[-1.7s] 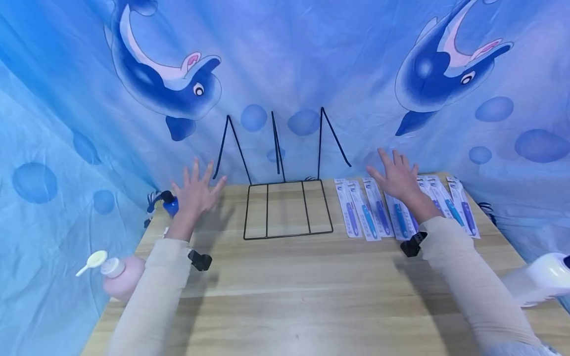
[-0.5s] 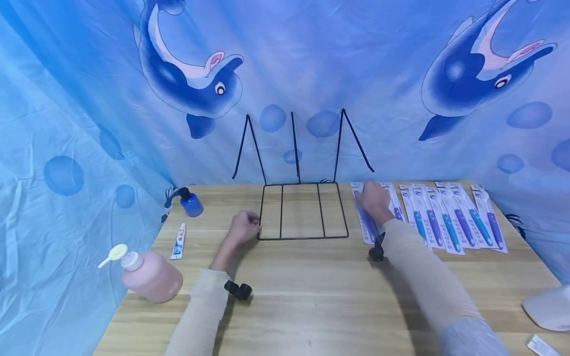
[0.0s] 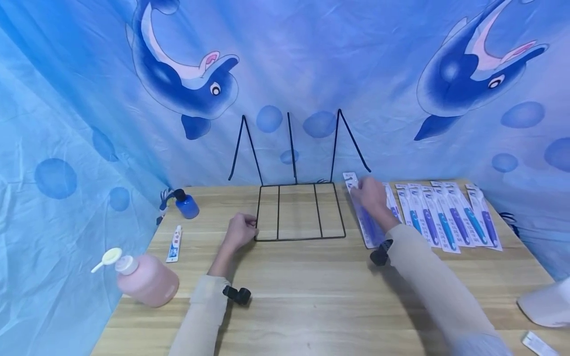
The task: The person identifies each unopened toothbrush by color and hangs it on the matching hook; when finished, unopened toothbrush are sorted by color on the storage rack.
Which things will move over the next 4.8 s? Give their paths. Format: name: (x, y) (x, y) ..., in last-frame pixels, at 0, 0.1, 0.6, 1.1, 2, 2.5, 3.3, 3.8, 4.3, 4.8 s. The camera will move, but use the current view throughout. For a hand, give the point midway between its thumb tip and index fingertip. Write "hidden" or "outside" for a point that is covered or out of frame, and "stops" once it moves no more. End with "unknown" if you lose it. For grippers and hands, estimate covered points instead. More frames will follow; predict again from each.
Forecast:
packaged purple toothbrush: (363, 212) (363, 209) (347, 204) (323, 201) (293, 163) (290, 148) stops
packaged blue toothbrush: (377, 217) (377, 217) (377, 217) (377, 217) (377, 217) (377, 217) (377, 217) (369, 213) (372, 208) (390, 193)
right hand: (354, 192) (351, 188) (338, 191) (313, 196) (287, 146) (285, 130) (343, 168) (367, 197) (369, 189) (380, 164)

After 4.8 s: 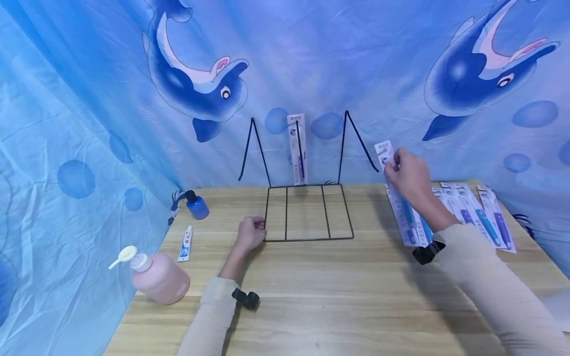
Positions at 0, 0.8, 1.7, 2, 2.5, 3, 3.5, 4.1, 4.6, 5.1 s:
packaged blue toothbrush: (398, 189) (400, 200) (367, 176) (353, 155) (346, 143) stops
packaged purple toothbrush: (404, 222) (404, 222) (404, 222) (404, 222) (404, 222) (404, 222) (404, 222) (401, 209) (413, 197) (429, 178)
right hand: (388, 164) (391, 184) (367, 167) (354, 144) (347, 131) (360, 149) (392, 189) (399, 195) (407, 172) (408, 147)

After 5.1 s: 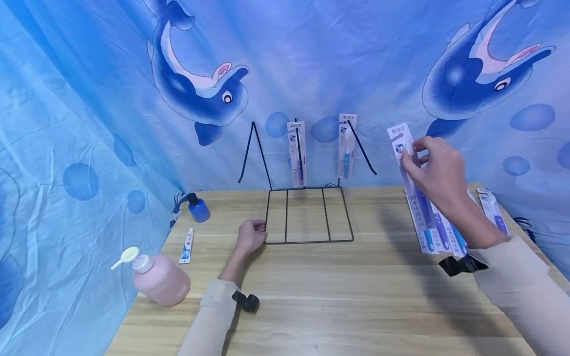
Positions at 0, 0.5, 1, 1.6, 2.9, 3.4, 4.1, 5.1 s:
packaged purple toothbrush: (415, 178) (374, 191) (323, 208) (314, 203) (298, 156) stops
packaged blue toothbrush: (425, 228) (425, 228) (425, 228) (425, 228) (425, 228) (425, 228) (425, 228) (421, 217)
right hand: (406, 150) (373, 167) (321, 194) (307, 189) (295, 145) (306, 161) (409, 183) (417, 202)

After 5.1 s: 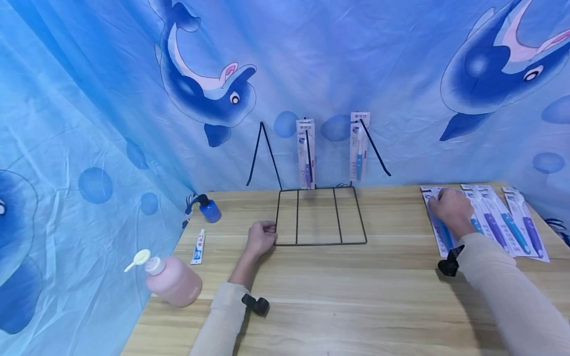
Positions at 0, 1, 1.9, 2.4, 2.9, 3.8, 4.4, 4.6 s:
packaged blue toothbrush: (440, 222) (436, 183) (412, 207) (399, 205) (378, 188) (360, 150) stops
right hand: (435, 203) (430, 158) (408, 191) (397, 192) (380, 176) (361, 137) (374, 150) (399, 159)

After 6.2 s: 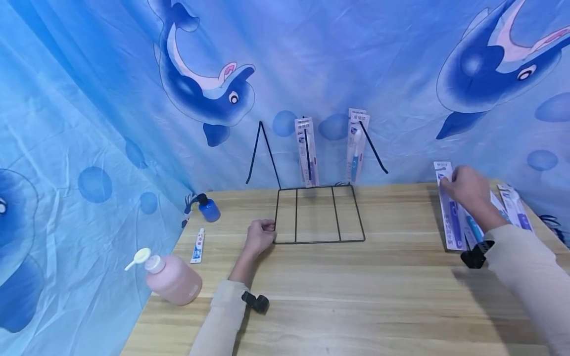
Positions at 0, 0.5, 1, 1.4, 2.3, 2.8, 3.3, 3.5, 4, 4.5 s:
packaged purple toothbrush: (450, 206) (451, 175) (388, 188) (333, 207) (310, 171) (307, 161) stops
right hand: (447, 183) (449, 152) (383, 170) (327, 194) (306, 164) (303, 150) (315, 162) (347, 174) (446, 188) (465, 207)

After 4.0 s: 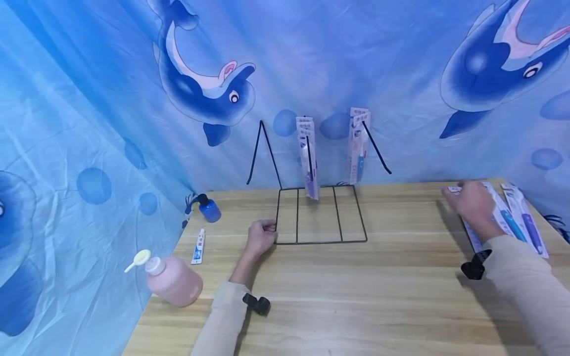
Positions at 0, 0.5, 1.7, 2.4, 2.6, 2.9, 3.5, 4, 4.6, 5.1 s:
packaged blue toothbrush: (472, 231) (470, 225) (447, 193) (401, 211) (393, 208) (376, 181) (363, 153) (359, 154) stops
right hand: (449, 188) (468, 207) (444, 170) (397, 192) (390, 189) (376, 169) (362, 143) (372, 148) (474, 178) (480, 198)

